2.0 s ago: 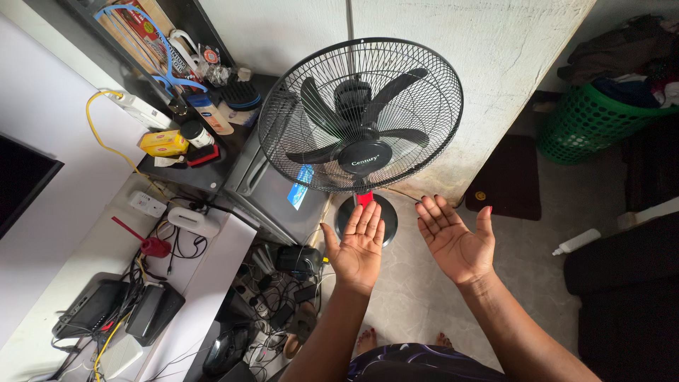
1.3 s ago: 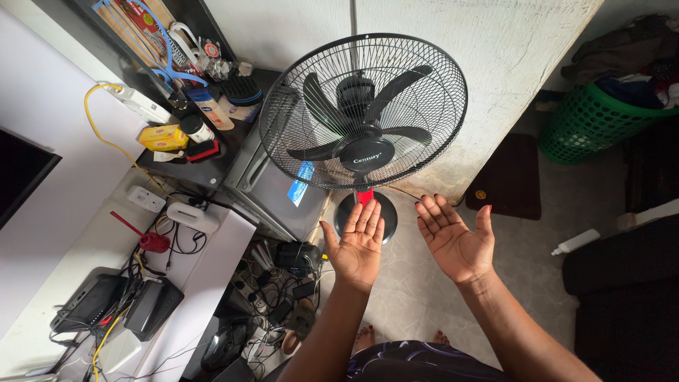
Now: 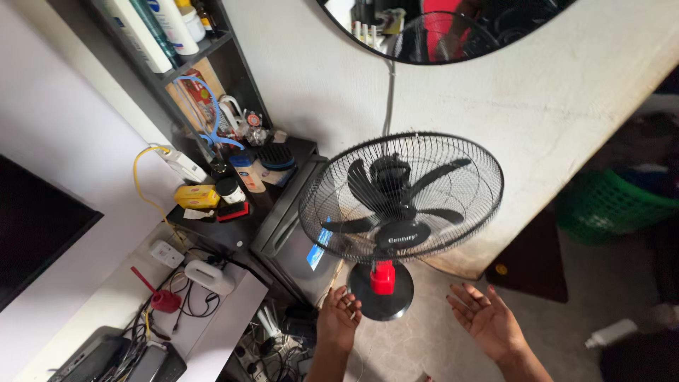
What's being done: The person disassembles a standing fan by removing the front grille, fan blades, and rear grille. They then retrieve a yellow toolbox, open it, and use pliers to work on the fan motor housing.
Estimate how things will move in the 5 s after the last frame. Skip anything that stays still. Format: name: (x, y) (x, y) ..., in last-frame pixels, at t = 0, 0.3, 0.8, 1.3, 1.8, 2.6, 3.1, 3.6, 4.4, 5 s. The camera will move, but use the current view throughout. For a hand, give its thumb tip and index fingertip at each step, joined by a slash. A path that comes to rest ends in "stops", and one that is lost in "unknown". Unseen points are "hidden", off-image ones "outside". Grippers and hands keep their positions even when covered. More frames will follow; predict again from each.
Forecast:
black wire front fan grille: (402, 224) (402, 224) (399, 217) (393, 213) (402, 224) stops
left hand: (331, 291)/(343, 291) (334, 256)/(342, 260) (300, 190)/(290, 178) (301, 195)/(303, 183) (302, 199)/(304, 190) (301, 198)/(301, 194) (298, 201)/(302, 197) (307, 214)/(297, 203) (317, 225)/(303, 210) (316, 219)/(301, 209)
right hand: (492, 289)/(466, 290) (483, 233)/(487, 234) (416, 136)/(417, 125) (488, 152)/(478, 152) (507, 215)/(512, 216) (512, 199)/(498, 196) (517, 200)/(504, 204) (509, 213)/(497, 209) (507, 210)/(499, 210) (507, 209)/(503, 207)

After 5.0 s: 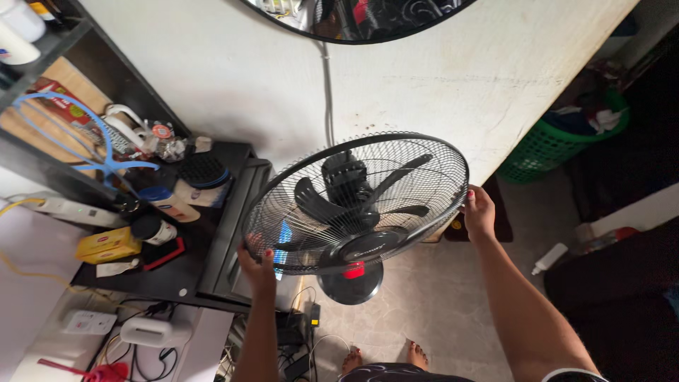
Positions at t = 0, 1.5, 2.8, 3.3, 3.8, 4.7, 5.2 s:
black plastic grille retaining ring: (355, 205) (357, 209) (353, 205) (371, 202) (374, 200) stops
left hand: (270, 248)/(249, 238) (289, 255)/(248, 236) (279, 254)/(251, 237) (276, 220)/(256, 191) (297, 207)/(274, 179) (298, 215)/(260, 210) (308, 210)/(280, 219)
right hand: (469, 190)/(463, 187) (383, 156)/(389, 136) (470, 174)/(467, 170) (449, 216)/(431, 213) (453, 220)/(425, 204) (456, 221)/(432, 210) (453, 221)/(425, 208)

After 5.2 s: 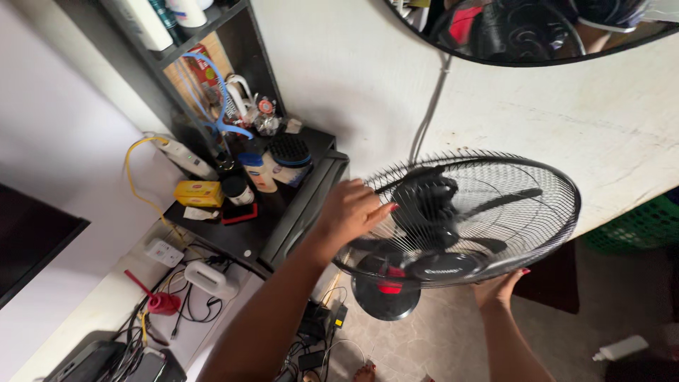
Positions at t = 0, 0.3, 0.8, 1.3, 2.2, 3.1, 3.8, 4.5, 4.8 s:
black wire front fan grille: (451, 255) (407, 258) (428, 257) (460, 301) outside outside outside outside outside
black plastic grille retaining ring: (456, 222) (424, 248) (443, 252) (466, 302) outside outside outside outside outside
left hand: (395, 213)/(366, 214) (377, 210)/(334, 187) (371, 225)/(330, 189) (387, 278)/(352, 237) outside/(550, 357) (567, 375)/(547, 367) (574, 356)/(577, 346) outside outside
right hand: (531, 269)/(498, 246) (509, 271)/(491, 261) (511, 267)/(488, 253) (541, 306)/(522, 289) outside outside outside outside outside

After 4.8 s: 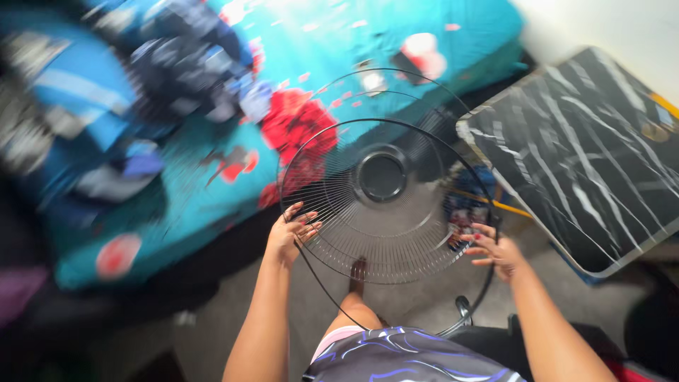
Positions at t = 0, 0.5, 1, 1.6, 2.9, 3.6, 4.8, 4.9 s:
black wire front fan grille: (381, 176) (506, 152) (556, 150) (561, 145) (561, 145) hidden hidden hidden
black plastic grille retaining ring: (388, 228) (480, 194) (539, 189) (556, 181) (586, 129) hidden hidden hidden
left hand: (301, 227)/(299, 204) (422, 152)/(428, 137) (482, 147)/(484, 137) (475, 131)/(468, 114) (481, 110)/(480, 109) (287, 257)/(289, 248) outside outside
right hand: (477, 236)/(475, 227) (551, 241)/(556, 235) (612, 224)/(613, 221) (637, 229)/(646, 226) (570, 152)/(571, 149) (319, 180)/(315, 190) outside outside

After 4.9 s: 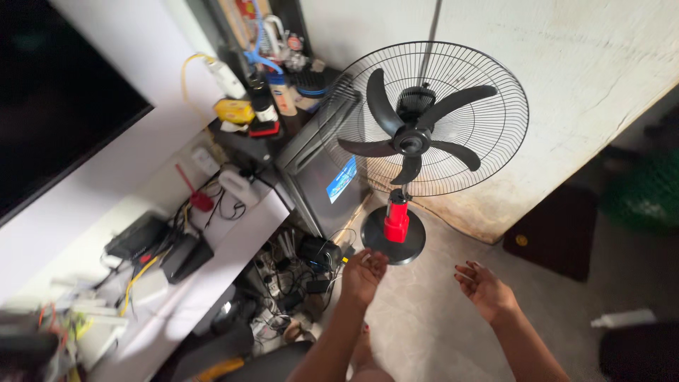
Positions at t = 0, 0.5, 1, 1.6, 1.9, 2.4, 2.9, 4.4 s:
left hand: (360, 251)/(367, 251) (373, 174)/(373, 172) (395, 139)/(389, 134) (402, 130)/(401, 131) stops
right hand: (477, 266)/(469, 266) (435, 218)/(430, 222) (435, 191)/(424, 200) (427, 156)/(410, 164) (422, 148)/(411, 156) (408, 146)/(420, 155) (421, 159)/(404, 169) (410, 145)/(416, 157)

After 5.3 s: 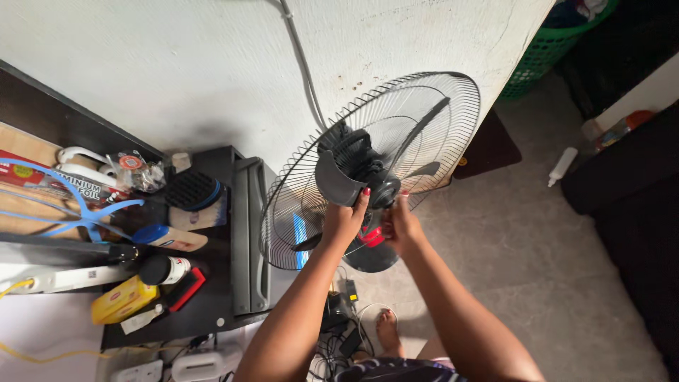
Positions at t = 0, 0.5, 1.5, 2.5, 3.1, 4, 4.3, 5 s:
right hand: (412, 187)/(394, 209) (384, 199)/(391, 208) (388, 201)/(392, 211) (387, 208)/(398, 209) (387, 200)/(387, 210) (392, 206)/(395, 208) (396, 195)/(389, 213) (397, 196)/(389, 213)

